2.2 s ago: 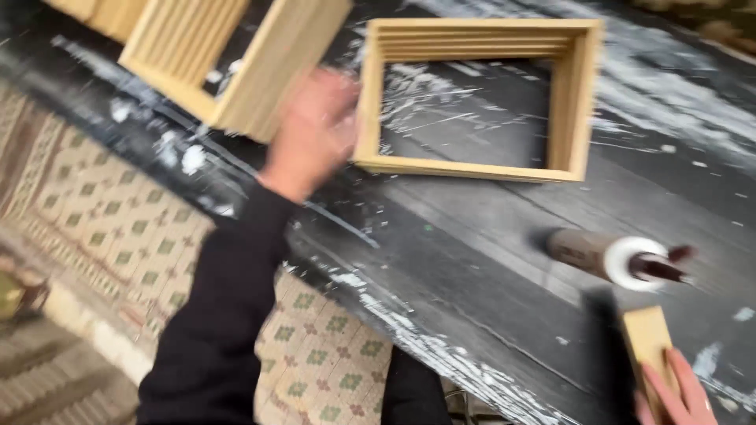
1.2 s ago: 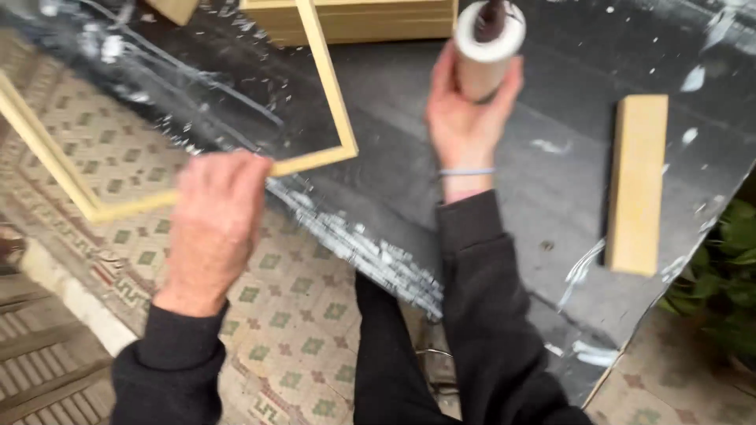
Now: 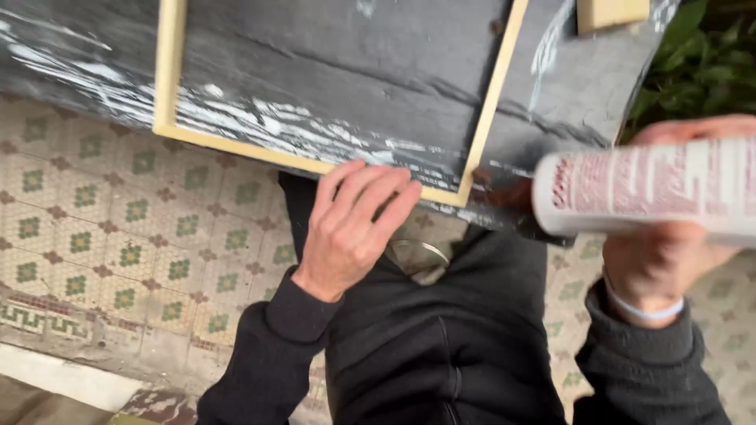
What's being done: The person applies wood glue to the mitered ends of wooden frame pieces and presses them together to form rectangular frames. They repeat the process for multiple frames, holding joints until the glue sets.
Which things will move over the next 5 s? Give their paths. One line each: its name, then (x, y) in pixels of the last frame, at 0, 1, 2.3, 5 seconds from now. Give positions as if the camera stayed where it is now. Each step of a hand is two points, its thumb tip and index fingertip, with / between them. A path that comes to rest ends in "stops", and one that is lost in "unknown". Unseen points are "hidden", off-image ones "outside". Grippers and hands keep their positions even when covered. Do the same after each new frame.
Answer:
rectangular wooden frame: (337, 65) (317, 93) (315, 101) (338, 2)
white glue bottle with brown nozzle: (650, 189) (602, 181) (611, 186) hidden
left hand: (399, 205)/(416, 181) (404, 188)/(416, 175) (409, 187)/(419, 173) (422, 173)/(435, 151)
right hand: (687, 226)/(697, 147) (656, 197)/(631, 151) (672, 222)/(640, 167) unknown

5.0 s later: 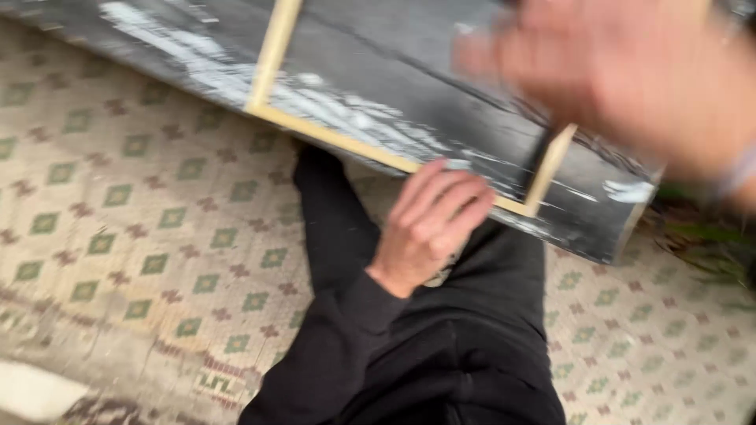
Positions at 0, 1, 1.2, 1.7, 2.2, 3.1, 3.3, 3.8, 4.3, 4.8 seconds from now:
rectangular wooden frame: (431, 59) (444, 57) (434, 37) (385, 75) (370, 113) (369, 116) (371, 114) (368, 119) stops
left hand: (478, 210)/(495, 193) (503, 170)/(520, 151) (586, 118)/(564, 74) (438, 210)/(457, 175) (453, 205)/(465, 176) (452, 207)/(464, 182) stops

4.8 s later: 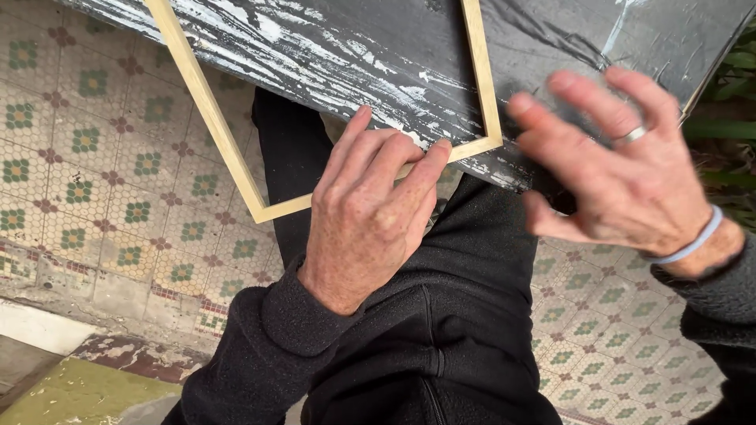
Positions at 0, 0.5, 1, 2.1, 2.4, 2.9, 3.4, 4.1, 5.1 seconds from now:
rectangular wooden frame: (321, 53) (318, 30) outside (345, 42) (335, 51) (327, 57) (329, 59) (330, 56) (340, 52)
left hand: (434, 177)/(446, 145) (437, 174)/(450, 147) outside (420, 199)/(468, 153) (428, 185)/(462, 156) (425, 182)/(456, 156) (435, 180)/(459, 157) (431, 177)/(457, 153) (433, 181)/(458, 160)
right hand: (522, 192)/(523, 151) (516, 221)/(525, 186) outside/(746, 166) (583, 239)/(566, 173) (569, 225)/(549, 165) (577, 208)/(560, 153) (566, 197)/(545, 160) (574, 210)/(558, 167) (576, 201)/(550, 159)

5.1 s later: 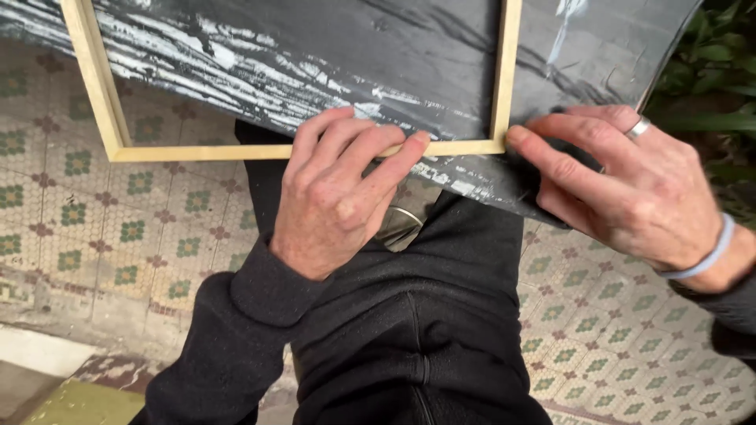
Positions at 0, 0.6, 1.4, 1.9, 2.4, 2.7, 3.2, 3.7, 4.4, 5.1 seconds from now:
rectangular wooden frame: (298, 41) (302, 30) (335, 70) (352, 6) (352, 4) (352, 4) (352, 4) (362, 75) (359, 83) (358, 86)
white glue bottle with brown nozzle: hidden hidden hidden hidden outside hidden (753, 226) (664, 201) (642, 183) (622, 173)
left hand: (400, 164)/(420, 139) (402, 157)/(425, 128) (441, 241)/(461, 196) (409, 192)/(435, 142) unknown
right hand: (546, 172)/(513, 130) (561, 235)/(549, 198) (660, 234)/(672, 241) (670, 206)/(644, 249) (699, 222)/(674, 243) (683, 204)/(557, 103) outside (691, 261)/(702, 154) (631, 231)/(689, 120) (584, 215)/(616, 116)

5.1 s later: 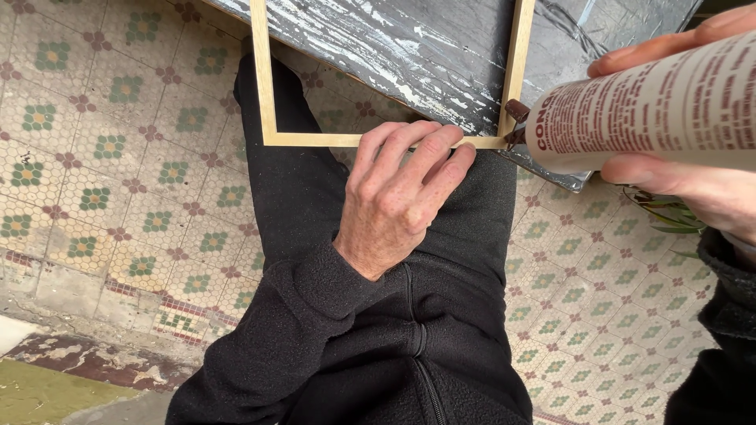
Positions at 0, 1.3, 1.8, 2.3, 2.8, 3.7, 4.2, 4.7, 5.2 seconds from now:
rectangular wooden frame: (387, 26) outside outside outside stops
left hand: (449, 164)/(467, 147) (458, 157)/(476, 136) (488, 147)/(498, 125) (486, 132)/(479, 81) outside outside/(205, 222) (399, 381)/(378, 245) (149, 334)/(121, 162) (454, 337)/(499, 283)

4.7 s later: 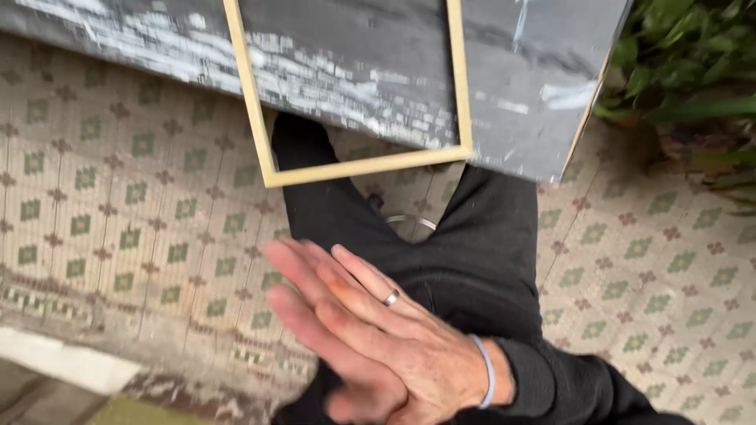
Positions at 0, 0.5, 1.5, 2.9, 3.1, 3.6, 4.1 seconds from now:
rectangular wooden frame: (351, 47) (351, 47) (351, 47) (348, 77) (349, 73) (323, 49) (179, 244)
left hand: (175, 362)/(176, 257) (470, 377)/(493, 320) (337, 335)/(413, 212) (414, 185)/(418, 154) (413, 186)/(419, 156) (408, 210)/(420, 178) (393, 253)/(362, 265)
right hand: (359, 417)/(331, 312) (539, 287)/(430, 218) (430, 420)/(398, 232) (453, 227)/(461, 158) (473, 243)/(478, 191) (551, 242)/(514, 174) (469, 295)/(430, 209)

